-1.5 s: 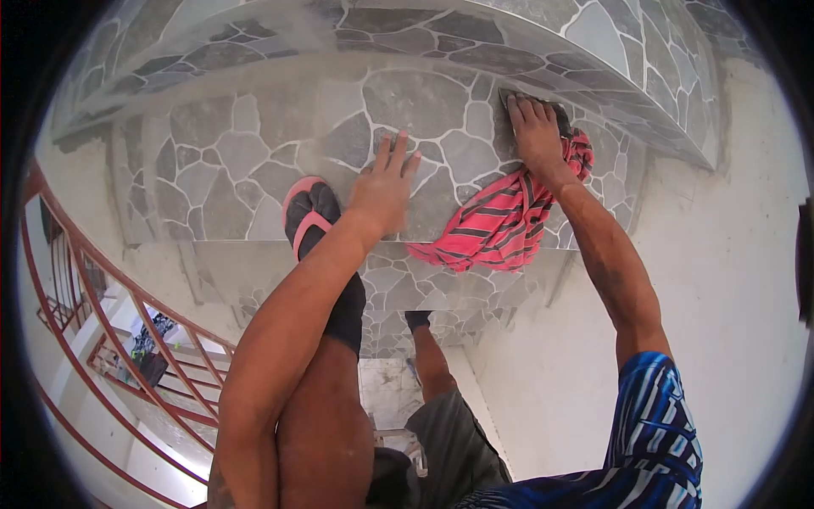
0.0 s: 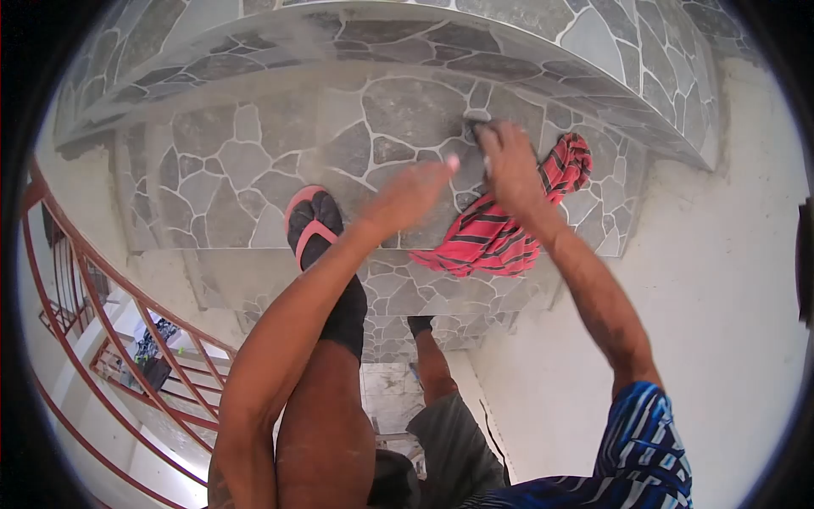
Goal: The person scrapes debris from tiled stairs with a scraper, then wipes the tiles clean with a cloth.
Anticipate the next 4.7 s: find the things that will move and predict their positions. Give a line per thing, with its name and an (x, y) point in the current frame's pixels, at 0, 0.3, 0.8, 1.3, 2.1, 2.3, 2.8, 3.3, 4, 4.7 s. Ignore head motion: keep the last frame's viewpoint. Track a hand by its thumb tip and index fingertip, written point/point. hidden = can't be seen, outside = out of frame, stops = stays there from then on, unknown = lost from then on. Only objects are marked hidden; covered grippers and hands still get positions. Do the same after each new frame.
flat metal scraper blade: (481, 140) (452, 171) (398, 161) (332, 146) (320, 175) (267, 240) (277, 382) (298, 399) (212, 417) (94, 325)
red striped cloth: (496, 229) (496, 229) (496, 213) (497, 212) (467, 233) (460, 270) (588, 302) (542, 241) (210, 357) (478, 178)
left hand: (446, 183)/(431, 162) (426, 149)/(431, 165) (377, 143)/(373, 169) (294, 141)/(313, 145) (289, 213)/(303, 193) (245, 311)/(255, 277) (276, 437)/(272, 411) (296, 427)/(289, 417) (201, 445)/(207, 432) (80, 349)/(72, 336)
right hand: (486, 161)/(478, 131) (486, 201)/(494, 167) (525, 113)/(531, 113) (535, 116)/(545, 116) (418, 156)/(425, 127) (365, 246)/(360, 221) (701, 283)/(682, 264) (578, 211)/(592, 206) (209, 335)/(206, 322) (592, 151)/(600, 144)

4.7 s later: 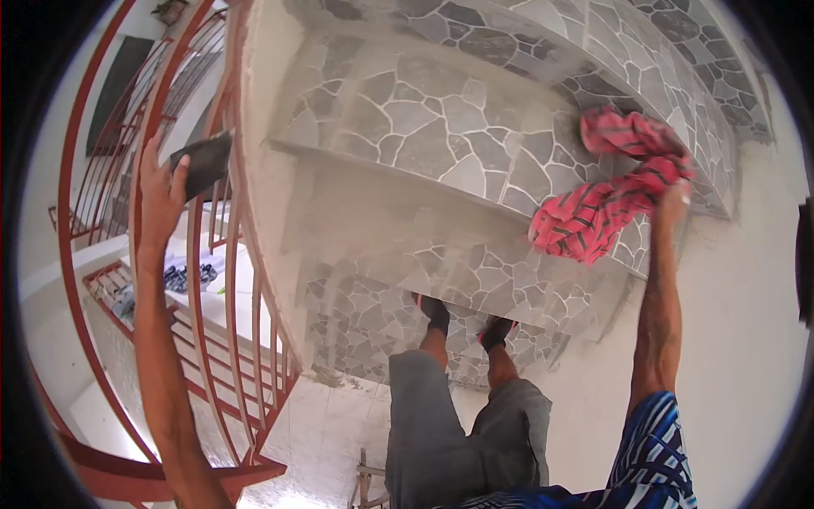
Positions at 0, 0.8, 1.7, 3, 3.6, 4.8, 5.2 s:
flat metal scraper blade: (201, 165) (172, 160) (179, 138) (451, 159) stops
red striped cloth: (613, 188) (606, 198) (580, 164) (641, 124) (602, 144) (533, 88) (590, 141)
small dark scouring pad: hidden hidden hidden hidden (644, 63) (640, 57) outside
left hand: (180, 159)/(174, 143) (150, 160)/(148, 154) (160, 152)/(151, 139) (650, 122)/(618, 104) (570, 134)/(576, 123) (531, 32)/(508, 19) (644, 107)/(633, 96)
right hand: (673, 180)/(674, 180) (653, 184)/(660, 176) (617, 85)/(612, 57) (668, 76)/(658, 70) (639, 63)/(635, 49) (643, 56)/(630, 45) outside

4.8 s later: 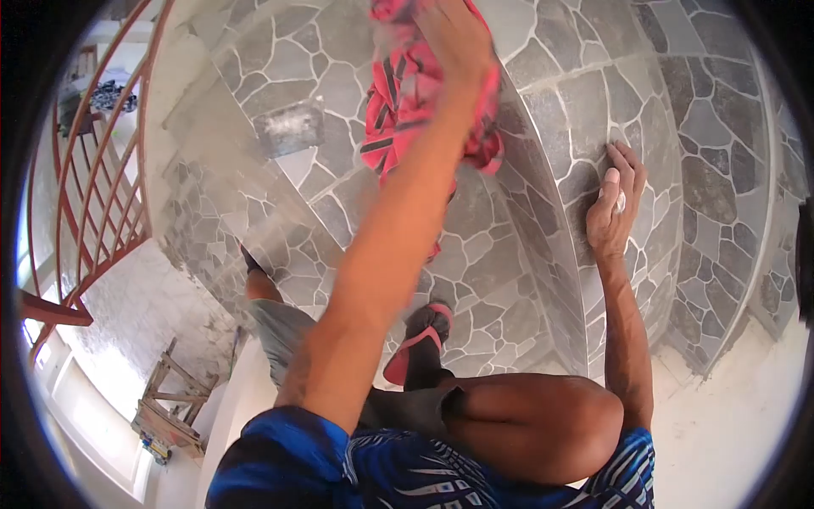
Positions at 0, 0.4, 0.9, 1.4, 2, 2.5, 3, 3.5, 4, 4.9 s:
red striped cloth: (413, 102) (451, 211) (440, 168) (457, 164) (439, 194) (444, 180) (447, 196) (441, 183) stops
small dark scouring pad: (612, 171) (571, 13) stops
left hand: (476, 37)/(452, 4) (562, 229)/(559, 205) (538, 139)/(522, 118) outside (515, 134)/(513, 133) (496, 106)/(503, 117) (566, 203)/(556, 195) (500, 142)/(498, 145) (539, 180)/(530, 169) (529, 165)/(513, 155)
right hand: (616, 171)/(613, 147) (569, 12)/outside (568, 13)/outside (569, 15)/outside (569, 13)/(576, 0) (563, 10)/outside (561, 10)/outside (559, 9)/outside stops

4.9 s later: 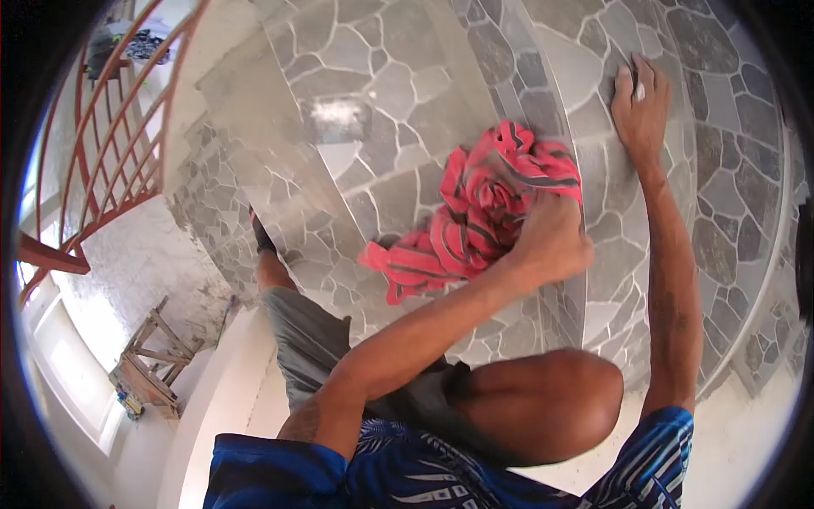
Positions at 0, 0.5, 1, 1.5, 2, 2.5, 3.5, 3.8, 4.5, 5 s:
flat metal scraper blade: (336, 118) (336, 118) (336, 118) (336, 118) (336, 118) (336, 118) (356, 162) (358, 161) (377, 210) (529, 72)
red striped cloth: (481, 210) (475, 197) (477, 210) (476, 217) (474, 237) (471, 250) stops
left hand: (568, 209)/(555, 197) (550, 176)/(538, 182) (562, 223)/(568, 192) (574, 231)/(567, 211) (540, 299)/(540, 278) (397, 150)/(388, 135) (342, 184)/(350, 153) (340, 183)/(355, 154) (353, 232)/(365, 217) (341, 217)/(326, 193)
right hand: (621, 64)/(634, 51) (622, 70)/(635, 57) (621, 68)/(633, 55) (625, 70)/(637, 55) (627, 70)/(638, 54) (626, 68)/(635, 53) (626, 70)/(634, 53) (627, 70)/(634, 54) (408, 239)/(388, 204) (528, 62)/(528, 48)

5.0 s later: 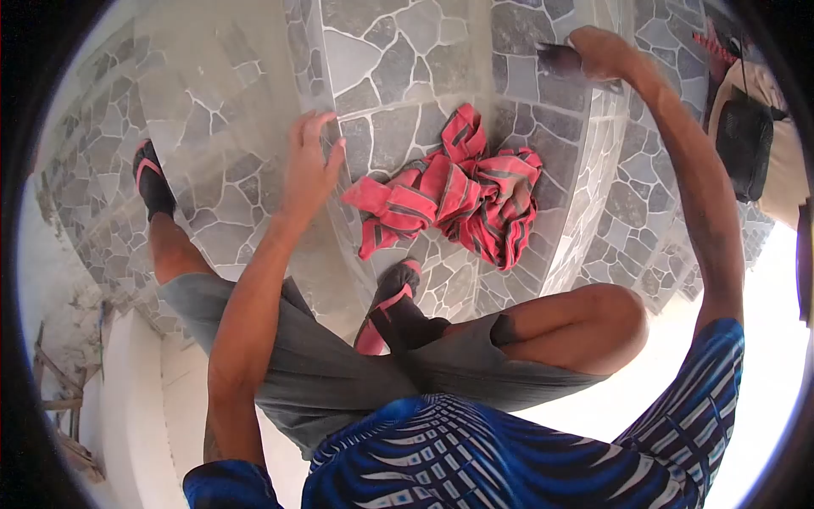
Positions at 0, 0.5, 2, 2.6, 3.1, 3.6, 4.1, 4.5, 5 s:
flat metal scraper blade: (575, 64) (580, 80) (561, 156) (552, 143) (543, 137) (569, 171) (568, 139) (566, 146) (566, 125)
left hand: (342, 143)/(326, 110) (359, 141)/(320, 98) (359, 143)/(320, 97) (361, 142)/(321, 98) (461, 170)/(470, 127) (527, 191)/(552, 151) (543, 155)/(562, 127) (546, 151)/(568, 128) (539, 138)/(570, 117)
right hand: (582, 58)/(580, 49) (575, 94)/(579, 84) (554, 169)/(555, 157) (541, 154)/(541, 134) (540, 160)/(540, 135) (551, 202)/(551, 179) (585, 176)/(605, 164) stops

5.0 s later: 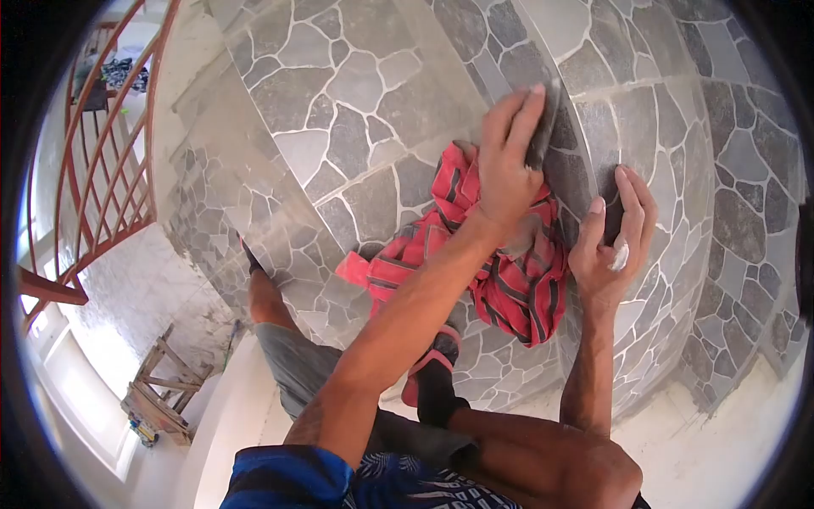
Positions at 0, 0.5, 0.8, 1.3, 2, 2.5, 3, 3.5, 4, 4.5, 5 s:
flat metal scraper blade: (541, 127) (533, 132) (531, 132) (530, 163) (501, 91) (495, 78) (488, 79) (485, 72) (483, 65) (537, 142) (543, 157)
left hand: (524, 162)/(543, 111) (515, 164)/(534, 111) (518, 166)/(533, 111) (517, 174)/(538, 138) (502, 103)/(488, 93) (499, 90)/(488, 80) (499, 90)/(490, 78) (495, 90)/(488, 77) (497, 95)/(488, 81) (514, 167)/(537, 120) (514, 176)/(531, 124)

